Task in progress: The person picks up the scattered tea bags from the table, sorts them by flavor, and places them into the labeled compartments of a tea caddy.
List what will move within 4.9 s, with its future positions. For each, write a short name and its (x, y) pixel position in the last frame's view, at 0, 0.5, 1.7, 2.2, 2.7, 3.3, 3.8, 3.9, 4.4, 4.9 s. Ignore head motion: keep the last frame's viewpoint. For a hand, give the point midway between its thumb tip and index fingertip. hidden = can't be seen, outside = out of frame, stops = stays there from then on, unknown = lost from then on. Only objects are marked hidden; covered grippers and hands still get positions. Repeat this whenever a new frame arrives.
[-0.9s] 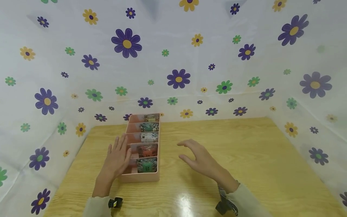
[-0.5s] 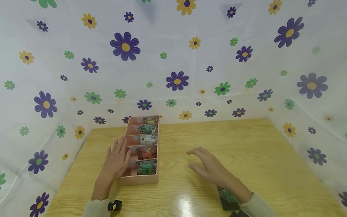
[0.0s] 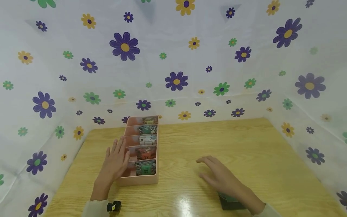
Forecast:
dark green tea bag: (232, 198) (232, 198) (231, 194) (231, 189) (228, 180) (221, 172) (213, 165) (212, 164) (204, 159) (198, 154)
right hand: (198, 166) (207, 173) (223, 189) (223, 185) (221, 176) (219, 165) (212, 159) (211, 158) (206, 153) (200, 148)

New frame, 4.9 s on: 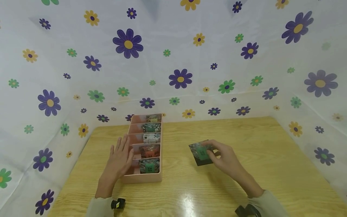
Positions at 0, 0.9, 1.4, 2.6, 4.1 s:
dark green tea bag: (202, 153) (188, 149) (179, 145) (157, 146) (148, 159)
right hand: (204, 147) (191, 143) (183, 141) (163, 141) (155, 153)

